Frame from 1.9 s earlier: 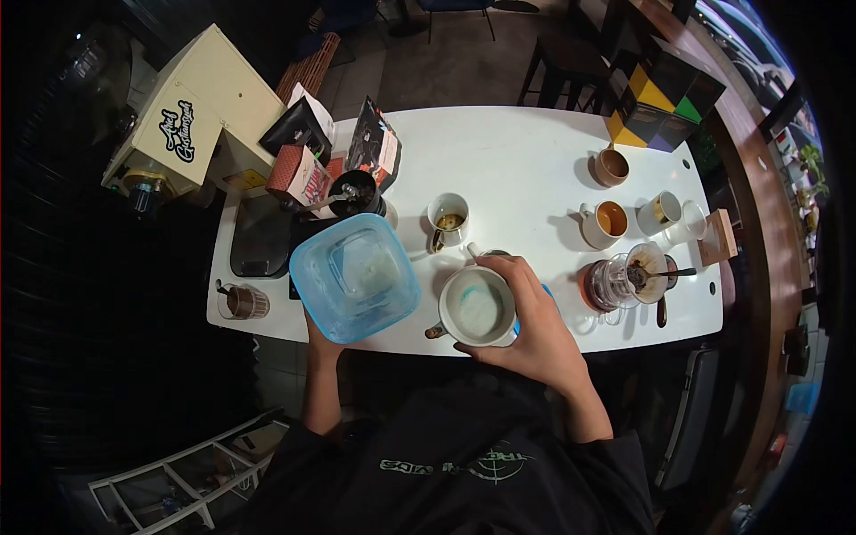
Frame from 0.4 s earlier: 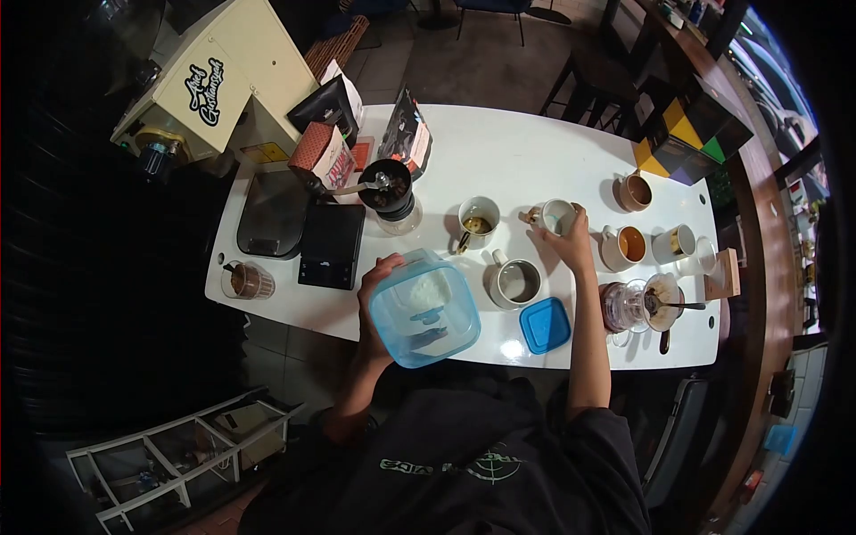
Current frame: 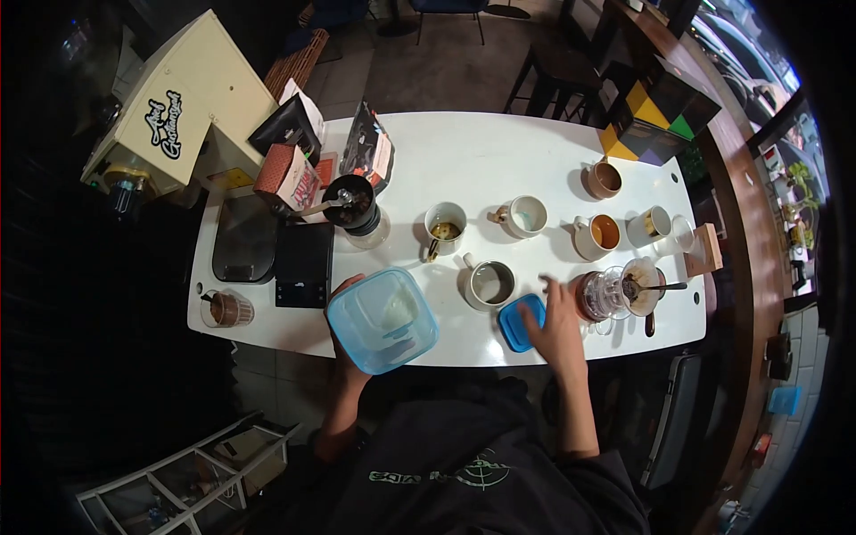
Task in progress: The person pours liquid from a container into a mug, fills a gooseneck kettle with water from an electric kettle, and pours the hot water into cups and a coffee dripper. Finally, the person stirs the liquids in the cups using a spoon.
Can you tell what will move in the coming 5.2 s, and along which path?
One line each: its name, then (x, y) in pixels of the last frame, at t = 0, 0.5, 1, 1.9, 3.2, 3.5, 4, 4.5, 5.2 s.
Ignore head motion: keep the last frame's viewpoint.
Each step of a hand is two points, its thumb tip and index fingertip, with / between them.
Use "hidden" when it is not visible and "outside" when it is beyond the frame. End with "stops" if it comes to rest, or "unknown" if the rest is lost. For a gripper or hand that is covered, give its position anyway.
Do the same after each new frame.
translucent blue plastic container: (381, 320) (387, 316) (473, 371) (532, 479) (712, 431) hidden (801, 364) (787, 355) (782, 368)
blue plastic lid: (522, 322) (530, 326) (619, 448) (612, 508) (758, 447) hidden hidden (806, 349) (801, 363)
left hand: (413, 340)/(356, 284) (412, 358)/(365, 317) (496, 446)/(478, 371) (564, 512)/(575, 449) (662, 418)/(663, 385) (705, 421)/(697, 413) (726, 419)/(716, 420) unknown
right hand: (523, 308)/(545, 277) (512, 342)/(538, 307) (585, 458)/(603, 412) (588, 510)/(583, 482) (732, 461)/(757, 449) unknown

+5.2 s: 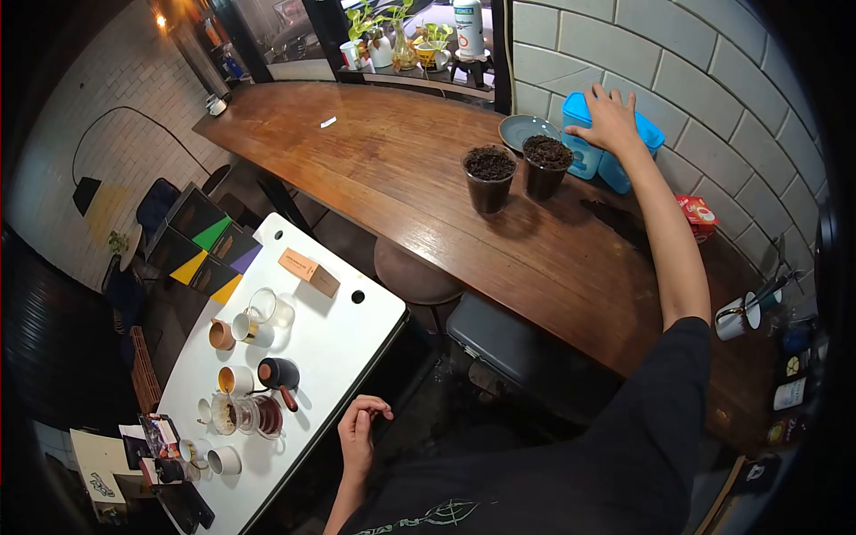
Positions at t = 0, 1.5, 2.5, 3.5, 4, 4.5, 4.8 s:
black gooseneck kettle: (278, 374) (278, 374) (272, 374) (206, 321) (166, 376) (171, 394) (158, 370)
black kettle lid with wooden knob: (267, 372) (267, 372) (259, 374) (191, 327) (162, 389) (171, 412) (154, 385)
right hand: (573, 130)/(591, 93) outside/(193, 518) (278, 386)/(285, 399) (209, 334)/(221, 350) (166, 387)/(175, 377) (176, 402)/(179, 390) (159, 384)/(168, 374)

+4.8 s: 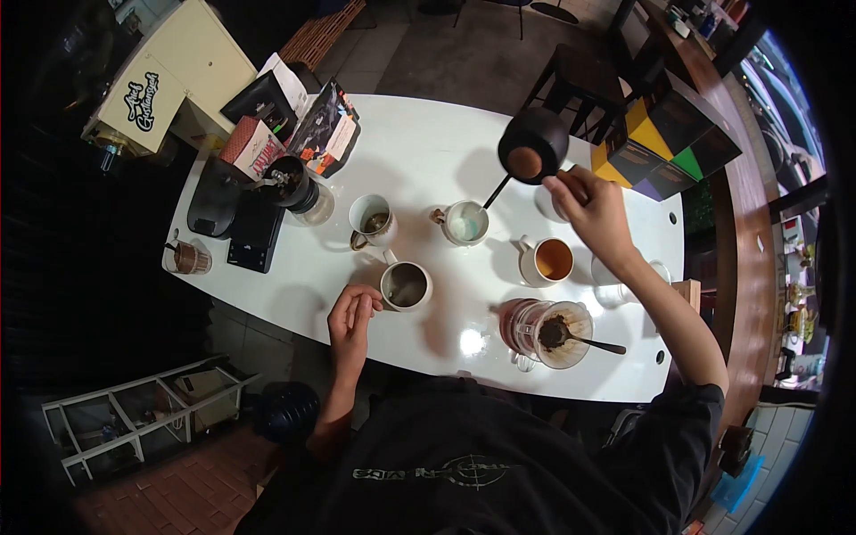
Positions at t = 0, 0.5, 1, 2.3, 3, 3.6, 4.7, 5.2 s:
black gooseneck kettle: (534, 144) (721, 263) (624, 421) (639, 410) (638, 385) (635, 469) outside outside
black kettle lid with wooden knob: (526, 162) (743, 264) (633, 422) (650, 426) (643, 377) stops
left hand: (369, 296)/(378, 295) (399, 318)/(408, 322) (504, 422)/(501, 422) (615, 439)/(614, 440) (621, 397)/(613, 408) (626, 490)/(616, 492) outside outside
right hand: (549, 184)/(563, 190) (745, 307)/(725, 330) (615, 441)/(595, 441) (649, 442)/(669, 428) (644, 385)/(655, 377) (616, 533)/(619, 534) outside outside

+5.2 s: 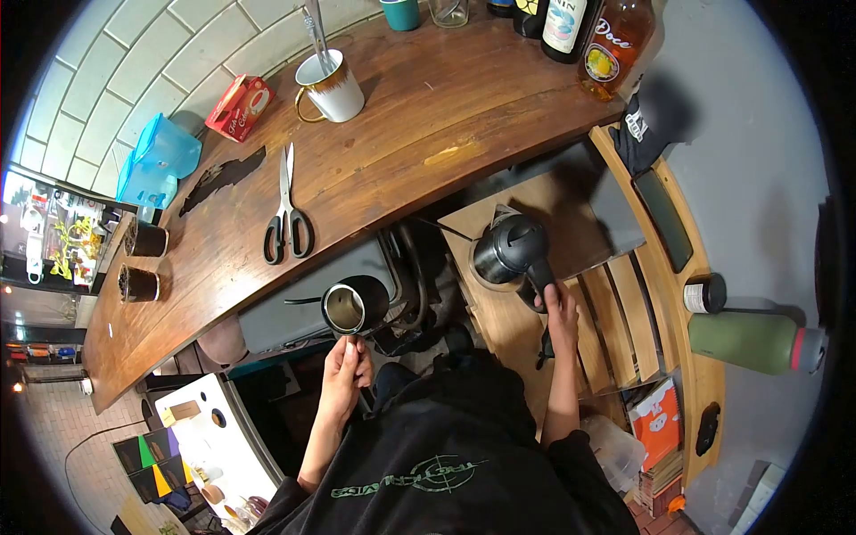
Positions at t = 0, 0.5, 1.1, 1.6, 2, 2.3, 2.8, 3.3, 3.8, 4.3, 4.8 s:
black gooseneck kettle: (354, 305) (361, 306) (352, 305) (343, 308) (301, 339) (278, 358) (269, 371) (268, 377) (271, 377) (277, 380) (279, 383)
black and steel electric kettle: (511, 250) (509, 250) (513, 257) (468, 290) (409, 322) (365, 349) (333, 362) (328, 363) (330, 367) (332, 373) (335, 379)
left hand: (354, 342)/(364, 352) (370, 339)/(364, 356) (364, 334)/(365, 346) (348, 341)/(350, 356) (310, 368)/(306, 383) (286, 385)/(279, 391) (276, 396)/(274, 400) (276, 400)/(275, 406) (279, 403)/(278, 409) (283, 405)/(283, 410) (285, 408)/(284, 412)
right hand: (545, 288)/(539, 289) (537, 290)/(539, 283) (548, 296)/(553, 295) (520, 330)/(527, 325) (438, 363)/(457, 354) (381, 386)/(390, 381) (320, 395)/(324, 393) (309, 396)/(311, 392) (312, 402)/(313, 399) (313, 411)/(314, 409) (316, 418)/(317, 414)

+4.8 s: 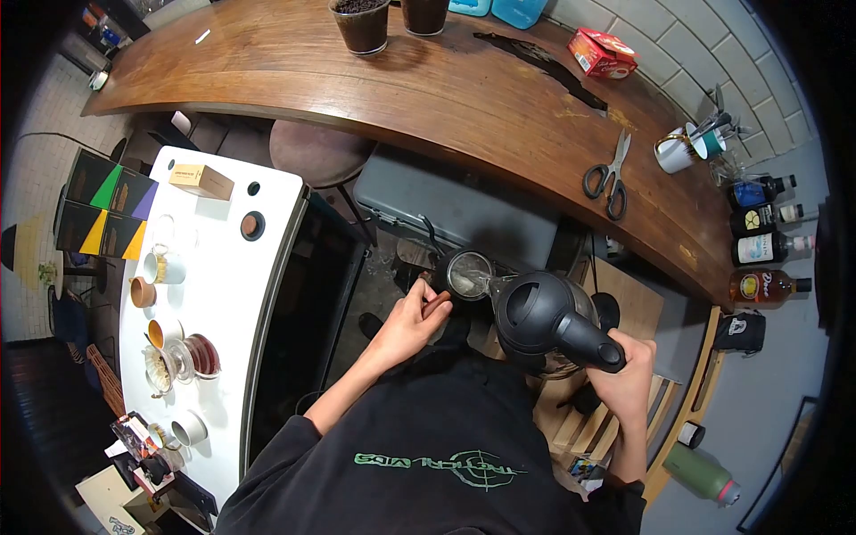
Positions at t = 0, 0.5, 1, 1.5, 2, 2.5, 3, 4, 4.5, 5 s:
black gooseneck kettle: (467, 274) (469, 277) (471, 280) (472, 282) (475, 285) (478, 290) (482, 294) (490, 298) (506, 303) (531, 308)
black and steel electric kettle: (542, 318) (546, 320) (546, 323) (548, 325) (550, 326) (549, 331) (555, 335) (563, 339) (575, 340) (633, 339)
left hand: (450, 303)/(431, 303) (453, 307)/(435, 307) (454, 309)/(435, 309) (457, 314)/(438, 313) (459, 317)/(440, 315) (460, 319)/(442, 320) (466, 322)/(447, 323) (472, 326)/(452, 328) (486, 332)/(467, 335) (508, 335)/(494, 335)
right hand: (593, 355)/(600, 352) (597, 359)/(608, 358) (598, 363)/(613, 363) (598, 363)/(607, 361) (599, 366)/(612, 367) (597, 372)/(610, 371) (601, 375)/(613, 373) (609, 378)/(620, 377) (619, 385)/(623, 380) (648, 382)/(647, 383)

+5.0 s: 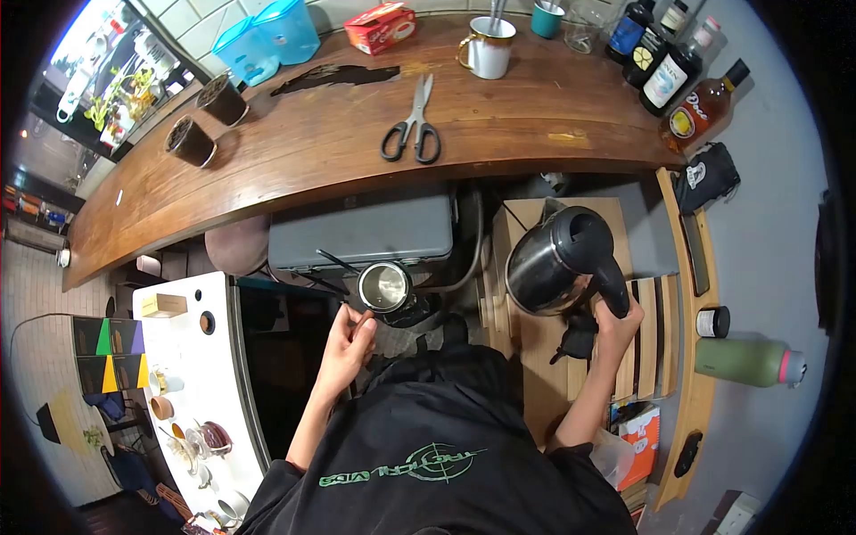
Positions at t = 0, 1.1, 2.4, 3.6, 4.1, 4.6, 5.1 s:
black gooseneck kettle: (387, 289) (436, 265) (401, 266) (197, 375) (194, 372) (198, 373) (189, 375)
black kettle lid with wooden knob: (206, 322) (206, 322) (206, 322) (204, 329) (183, 345) (188, 374) (188, 373)
black and steel electric kettle: (559, 261) (568, 240) (563, 244) hidden hidden hidden hidden
left hand: (374, 322)/(362, 328) (427, 298)/(412, 305) (386, 298)/(374, 301) (208, 391)/(212, 399) (204, 385)/(208, 393) (207, 383)/(213, 388) (194, 395)/(193, 391)
right hand: (598, 297)/(600, 299) (592, 273)/(594, 269) (646, 285)/(639, 281) (199, 335)/(187, 337) (176, 350)/(164, 350) (182, 376)/(175, 378) (175, 355)/(175, 349)

